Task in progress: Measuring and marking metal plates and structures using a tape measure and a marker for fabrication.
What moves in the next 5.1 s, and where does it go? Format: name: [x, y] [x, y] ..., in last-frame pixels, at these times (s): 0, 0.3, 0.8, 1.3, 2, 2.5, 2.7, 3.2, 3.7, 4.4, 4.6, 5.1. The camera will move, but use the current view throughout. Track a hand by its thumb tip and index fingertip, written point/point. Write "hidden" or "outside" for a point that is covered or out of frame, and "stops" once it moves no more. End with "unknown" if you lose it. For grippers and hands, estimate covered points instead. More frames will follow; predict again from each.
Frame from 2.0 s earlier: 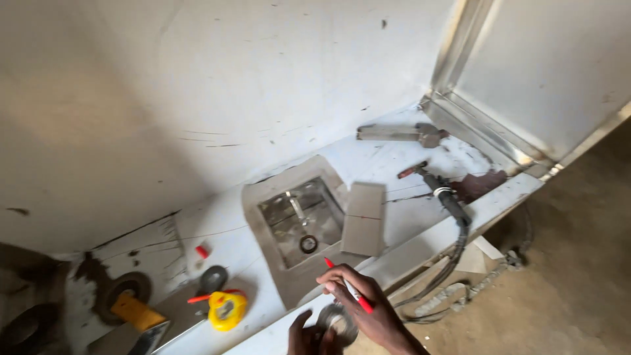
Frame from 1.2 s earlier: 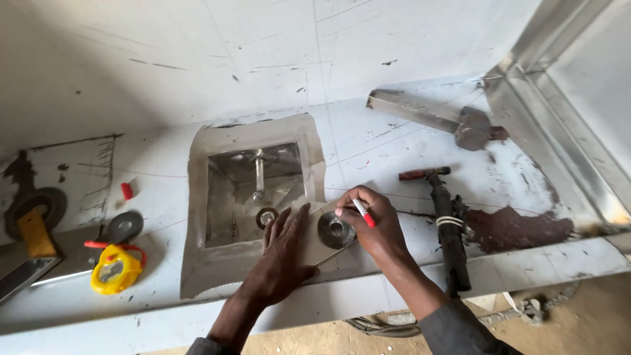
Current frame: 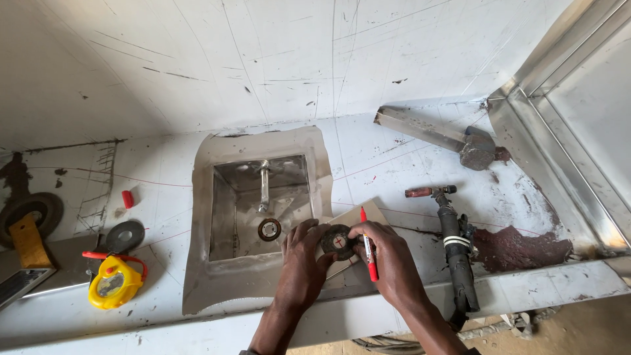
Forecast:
red and white marker pen: [368, 246] [367, 245] [366, 245] [366, 246] [371, 243] [371, 243] [371, 243] [370, 194] [352, 194] [364, 199] [369, 203] [382, 217]
left hand: [334, 257]/[330, 227] [333, 257]/[330, 230] [333, 256]/[329, 227] [333, 256]/[333, 238] stops
right hand: [363, 251]/[347, 242] [363, 250]/[347, 240] [361, 249]/[346, 240] [363, 252]/[345, 242] [361, 247]/[348, 234] [359, 242]/[351, 236] [359, 242]/[351, 235] [346, 201]/[345, 209] [330, 204]/[339, 220] [342, 207]/[348, 226] [348, 208]/[349, 225] [359, 222]/[363, 237]

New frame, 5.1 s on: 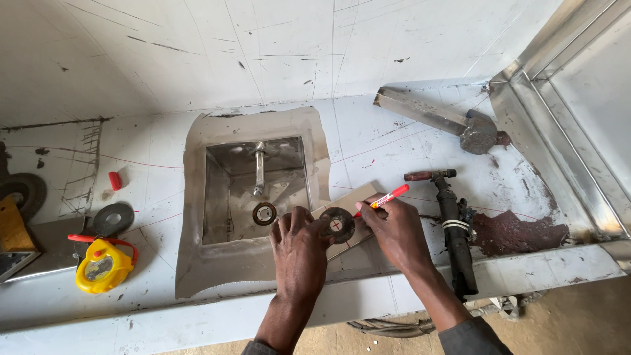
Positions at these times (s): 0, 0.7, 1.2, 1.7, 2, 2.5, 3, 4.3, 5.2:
red and white marker pen: [383, 200] [384, 214] [383, 215] [378, 218] [379, 219] [378, 229] [369, 233] [384, 208] [351, 214]
left hand: [331, 242]/[331, 220] [330, 240]/[329, 224] [330, 241]/[331, 229] [329, 240]/[329, 228] [331, 241]/[330, 226] [330, 240]/[331, 223] [329, 239]/[330, 227] [328, 240]/[334, 217] [358, 263]/[346, 231]
right hand: [359, 205]/[363, 220] [362, 218]/[361, 235] [359, 218]/[359, 240] [356, 223]/[374, 245] [354, 222]/[354, 233] [354, 228]/[350, 238] [348, 234]/[345, 244] [358, 209]/[364, 214] [355, 223]/[338, 216]

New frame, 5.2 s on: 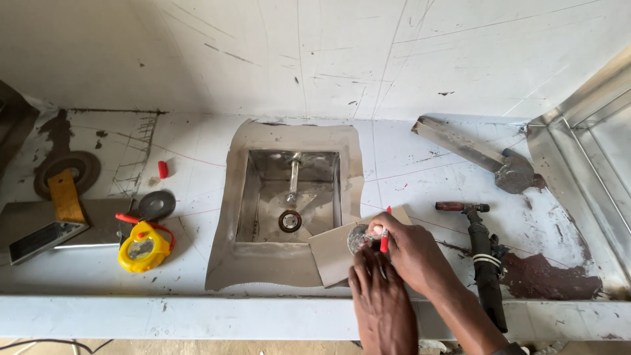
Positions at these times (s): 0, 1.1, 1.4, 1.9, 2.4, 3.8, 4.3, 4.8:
red and white marker pen: [385, 232] [341, 222] [342, 221] [343, 208] [361, 197] [400, 243] [377, 251] [378, 257]
small worn grinding disc: [363, 240] [353, 246] [354, 250] [357, 244] [359, 242] stops
left hand: [386, 281]/[377, 248] [443, 281]/[384, 246] [442, 280]/[384, 246] [444, 282]/[384, 253] [448, 278]/[383, 252] [338, 244]/[358, 230] [338, 242]/[351, 240] [333, 240]/[351, 244]
right hand: [388, 242]/[372, 232] [327, 231]/[354, 245] [329, 230]/[350, 242] [332, 215]/[350, 227] [348, 201]/[358, 217] [382, 247]/[369, 234] [355, 253]/[350, 246] [360, 258]/[356, 256]

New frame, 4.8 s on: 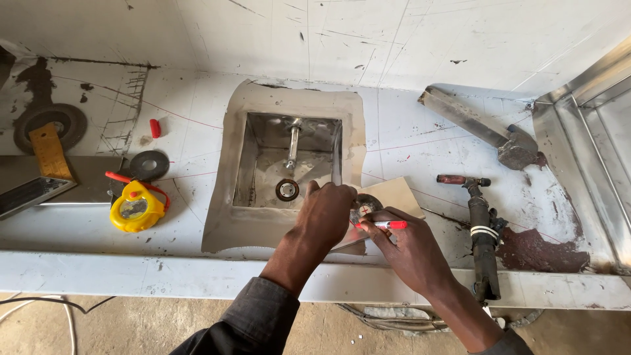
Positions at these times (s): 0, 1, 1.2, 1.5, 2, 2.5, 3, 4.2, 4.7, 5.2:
red and white marker pen: [382, 225] [498, 259] [513, 307] [491, 336] [393, 316] outside hidden hidden outside outside
small worn grinding disc: [365, 209] [366, 211] [364, 208] [361, 195] [157, 145] [98, 137] stops
red marker cap: [155, 128] [155, 128] [155, 128] [155, 128] [155, 128] [155, 128] [155, 128] [155, 128] [129, 154] [49, 235]
left hand: [334, 208]/[351, 213] [373, 223]/[366, 194] [371, 227]/[367, 194] [369, 215]/[366, 177] [159, 161]/[124, 122] outside unknown
right hand: [364, 225]/[359, 223] [484, 248]/[460, 237] [495, 298]/[467, 281] [483, 331]/[456, 306] [331, 316]/[314, 298] outside outside unknown

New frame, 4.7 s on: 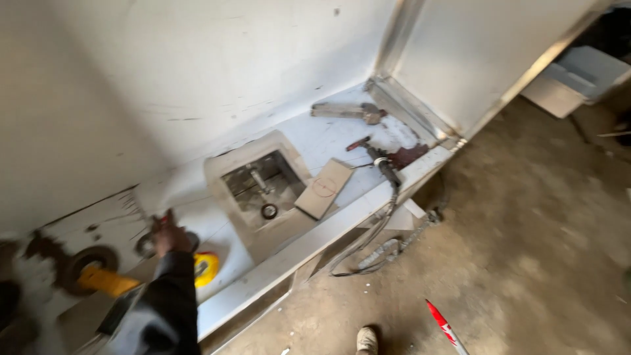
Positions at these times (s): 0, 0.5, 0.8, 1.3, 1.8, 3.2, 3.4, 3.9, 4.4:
red and white marker pen: outside [419, 337] [377, 344] outside outside [384, 348] [382, 315] [375, 323] [332, 214]
red marker cap: [198, 229] [249, 241] outside outside outside outside [327, 315] [328, 331] [319, 188]
left hand: [183, 227]/[170, 210] [256, 255]/[256, 247] outside outside outside [334, 348]/[320, 327] [320, 297]/[324, 295] [328, 311]/[330, 308] [228, 295]/[228, 293]

